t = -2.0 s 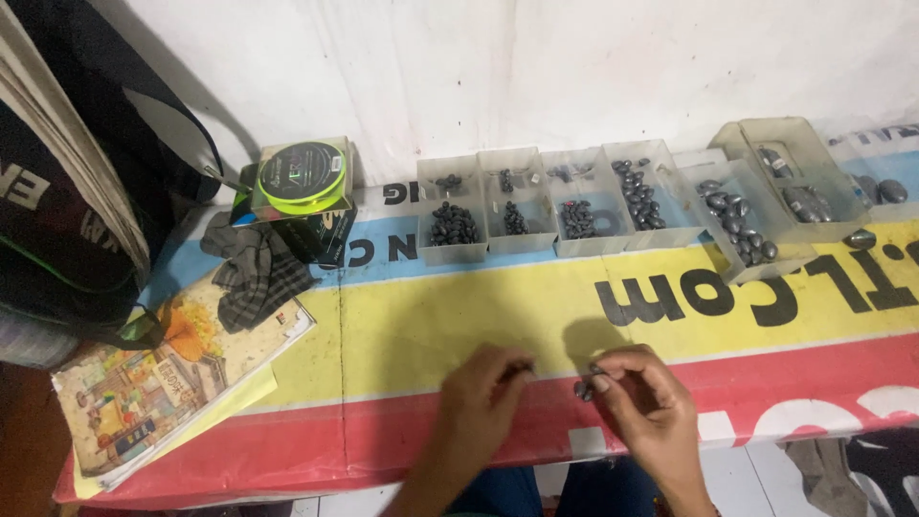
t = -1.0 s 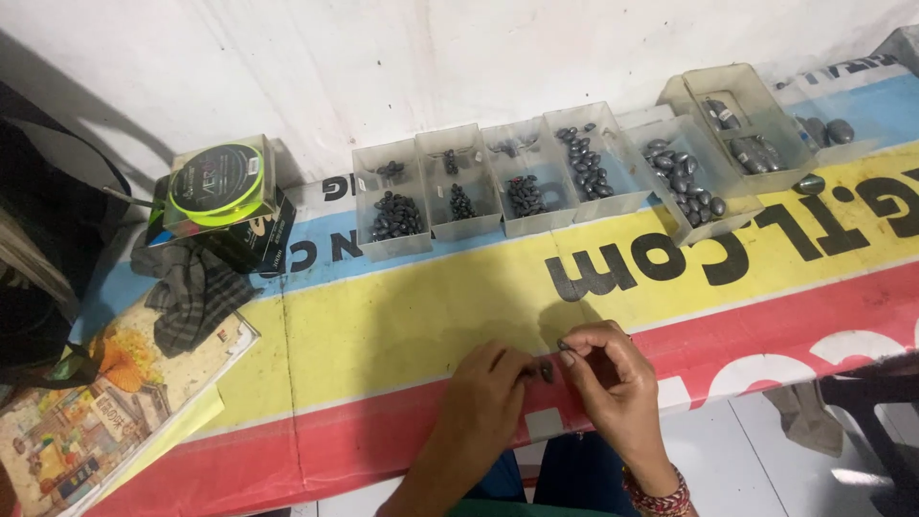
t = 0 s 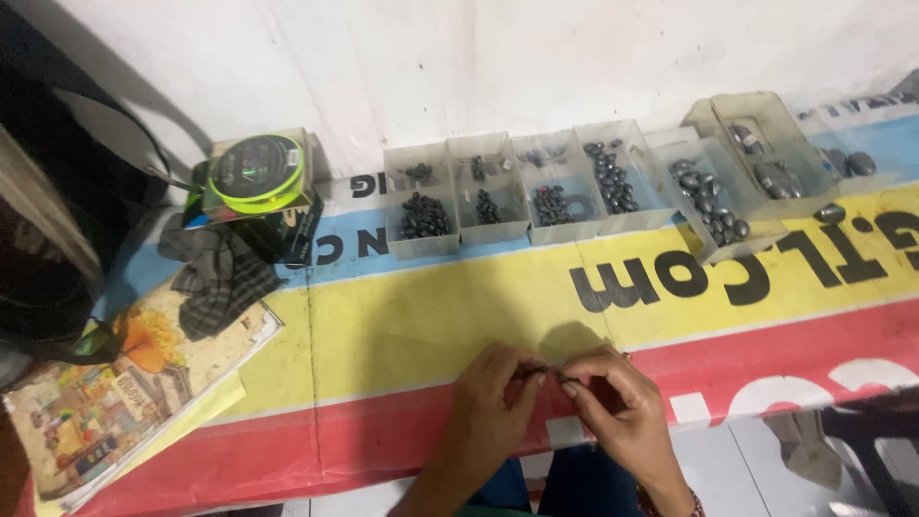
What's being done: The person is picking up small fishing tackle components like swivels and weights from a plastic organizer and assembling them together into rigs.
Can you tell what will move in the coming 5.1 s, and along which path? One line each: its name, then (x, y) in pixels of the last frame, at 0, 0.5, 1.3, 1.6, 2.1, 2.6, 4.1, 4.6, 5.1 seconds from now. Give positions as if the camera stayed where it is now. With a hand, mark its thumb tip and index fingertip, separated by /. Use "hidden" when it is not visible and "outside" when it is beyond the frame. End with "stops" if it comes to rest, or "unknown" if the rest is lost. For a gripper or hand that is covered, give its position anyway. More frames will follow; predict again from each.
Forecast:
small dark lead sinker: (559, 375) (590, 353) (566, 366) (547, 373) (550, 365) hidden hidden hidden hidden
small dark lead sinker: (565, 375) (565, 375) (544, 359) (536, 360) (538, 363) (548, 377) (544, 364) (545, 361) (550, 371)
left hand: (540, 376)/(541, 368) (459, 246)/(465, 221) (541, 367)/(548, 356) (531, 365)/(541, 354) (534, 368)/(541, 352) (543, 386)/(553, 375) (545, 371)/(545, 352) (540, 372)/(542, 352) (540, 381)/(550, 366)
right hand: (566, 384)/(564, 379) (593, 364)/(594, 353) (569, 375)/(566, 370) (551, 378)/(550, 380) (554, 373)/(551, 363) (512, 280)/(505, 270) (557, 373)/(552, 350) (556, 367)/(552, 350) (457, 208)/(446, 198)

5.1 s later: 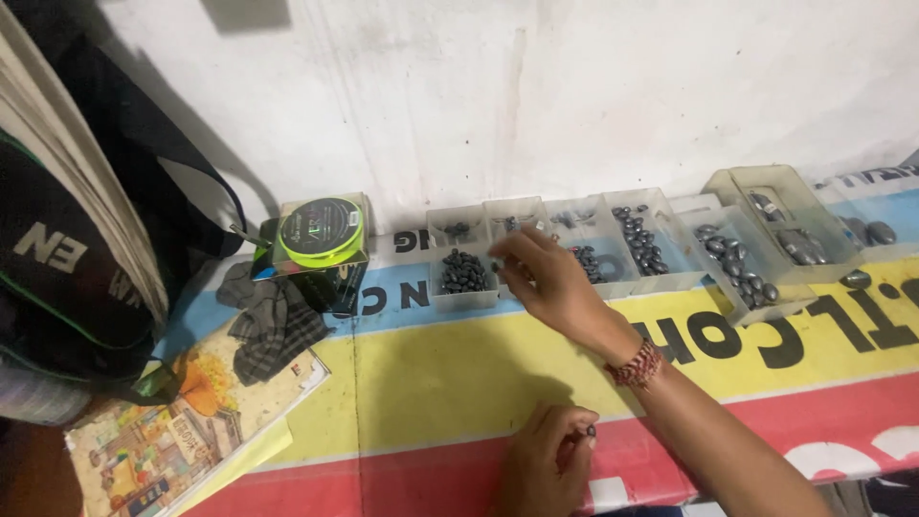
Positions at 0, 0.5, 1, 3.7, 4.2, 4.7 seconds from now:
small dark lead sinker: (590, 429) (564, 413) (570, 415) hidden hidden hidden
left hand: (581, 439)/(590, 425) (563, 417)/(561, 402) (571, 422)/(571, 404) unknown
right hand: (502, 270)/(493, 260) (589, 421)/(568, 393) (595, 431)/(586, 420) (486, 401)/(484, 386) (689, 500)/(683, 478) (685, 312)/(682, 263)

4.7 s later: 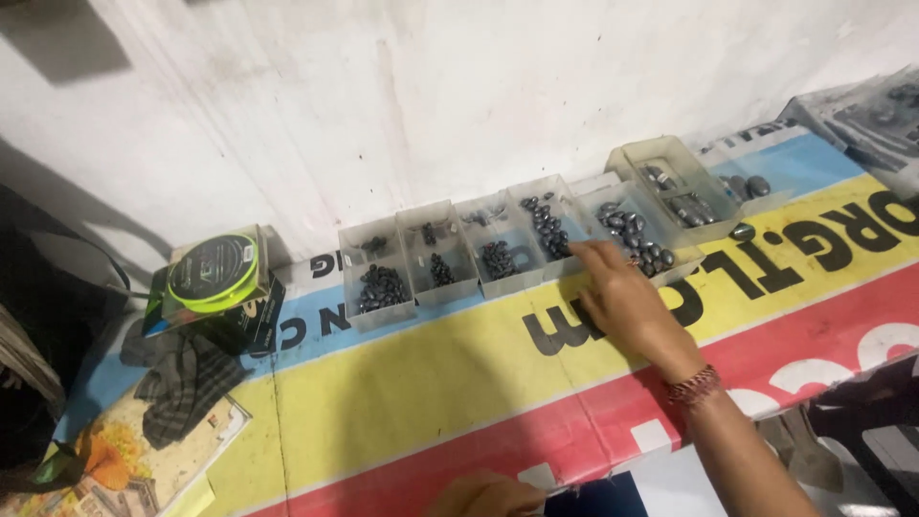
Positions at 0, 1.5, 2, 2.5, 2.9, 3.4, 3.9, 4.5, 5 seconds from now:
translucent plastic bin: (554, 224) (510, 359) (506, 361) (470, 356) (466, 368) (608, 307) (585, 275) stops
batch of medium oval lead sinkers: (547, 228) (506, 365) (491, 376) (480, 379) (469, 383) (455, 387) stops
left hand: (534, 497)/(530, 506) (556, 449)/(486, 333) (542, 431)/(483, 336) (520, 407)/(466, 329) (508, 397)/(479, 338) (532, 420)/(472, 324) (462, 355)/(442, 313) (467, 395)/(455, 374) (459, 387)/(457, 372)
right hand: (580, 293)/(570, 247) (522, 479)/(524, 421) (512, 435)/(534, 363) (513, 425)/(502, 383) (513, 419)/(496, 404) (643, 371)/(673, 329) (640, 314)/(660, 284) (515, 363)/(502, 353) (483, 355)/(475, 347)

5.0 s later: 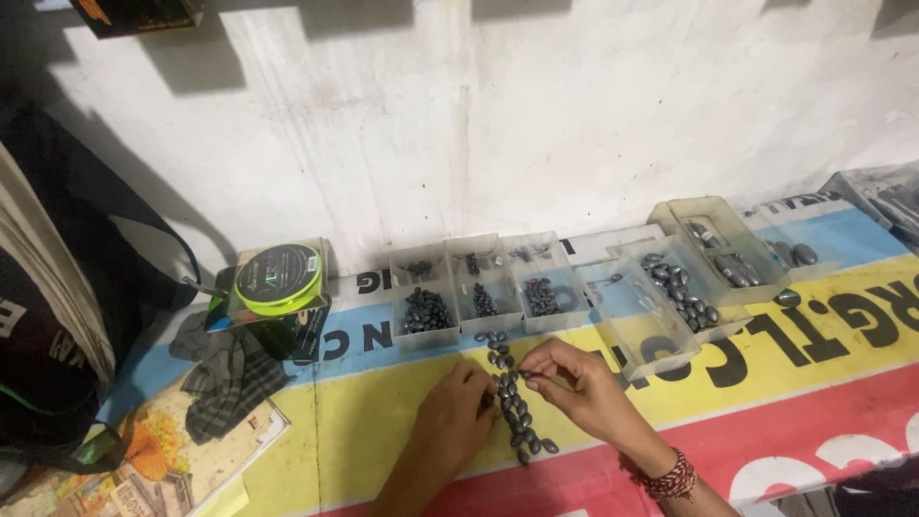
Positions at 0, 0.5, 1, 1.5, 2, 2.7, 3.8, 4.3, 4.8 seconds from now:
oval lead sinker: (491, 393) (509, 386) (521, 385) (518, 381) (467, 341) (465, 342) (493, 352) (483, 349) (499, 368)
oval lead sinker: (526, 375) (532, 381) (532, 385) (551, 366) hidden hidden hidden hidden hidden
left hand: (496, 411)/(495, 396) (502, 391)/(508, 381) (518, 392)/(522, 380) (514, 386)/(515, 375) (462, 350)/(462, 331) (464, 349)/(464, 333) (488, 362)/(490, 348) (483, 357)/(484, 345) (496, 373)/(501, 362)
right hand: (528, 380)/(520, 372) (534, 387)/(531, 378) (530, 393)/(531, 383) (559, 370)/(554, 362) (606, 333)/(604, 332) (497, 347)/(487, 356) (600, 299)/(596, 295) (533, 349)/(530, 352) (519, 371)/(515, 367)

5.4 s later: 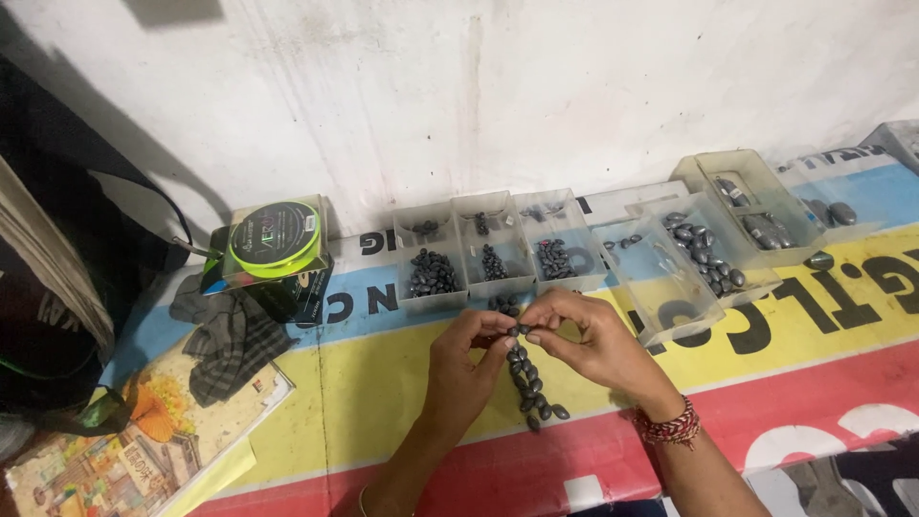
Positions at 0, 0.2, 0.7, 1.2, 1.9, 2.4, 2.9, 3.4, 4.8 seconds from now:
oval lead sinker: (513, 330) (517, 335) (519, 335) (518, 336) (493, 315) (501, 323) (510, 329) (514, 332) (508, 325)
left hand: (512, 339)/(513, 328) (514, 341)/(516, 330) (517, 342)/(518, 332) (517, 341)/(518, 332) (492, 323)/(492, 312) (499, 329)/(501, 317) (509, 336)/(511, 326) (514, 339)/(513, 328) (504, 331)/(506, 318)
right hand: (528, 335)/(520, 326) (534, 330)/(519, 320) (535, 325)/(521, 319) (532, 342)/(529, 339) (555, 301)/(551, 304) (530, 324)/(523, 327) (524, 330)/(514, 316) stops

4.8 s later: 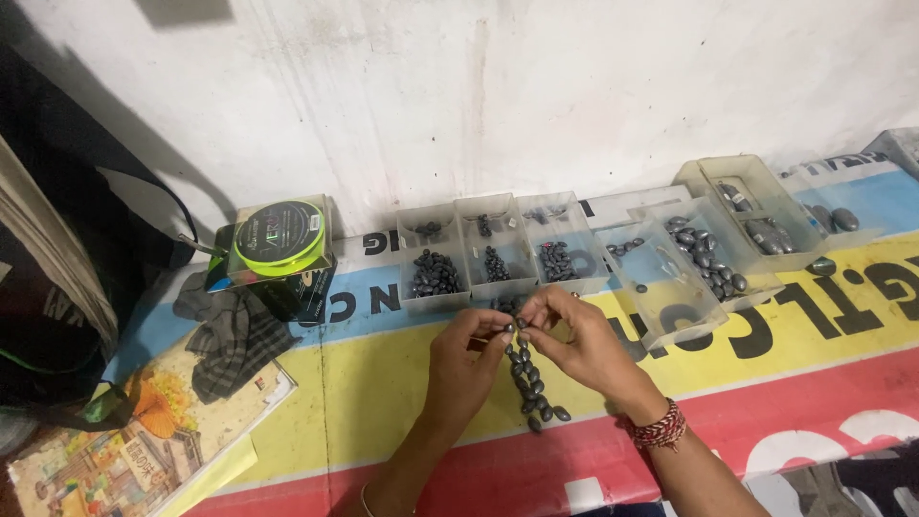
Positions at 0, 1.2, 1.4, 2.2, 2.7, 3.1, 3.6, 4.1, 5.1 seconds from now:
oval lead sinker: hidden hidden hidden (525, 332) (527, 331) (574, 292) hidden hidden hidden
right hand: (521, 337)/(522, 318) (593, 302)/(584, 294) (538, 343)/(521, 342) (528, 341)/(526, 329) (529, 341)/(523, 327) (577, 298)/(570, 295) (558, 316)/(539, 317) (524, 344)/(518, 335) (625, 279)/(630, 265)

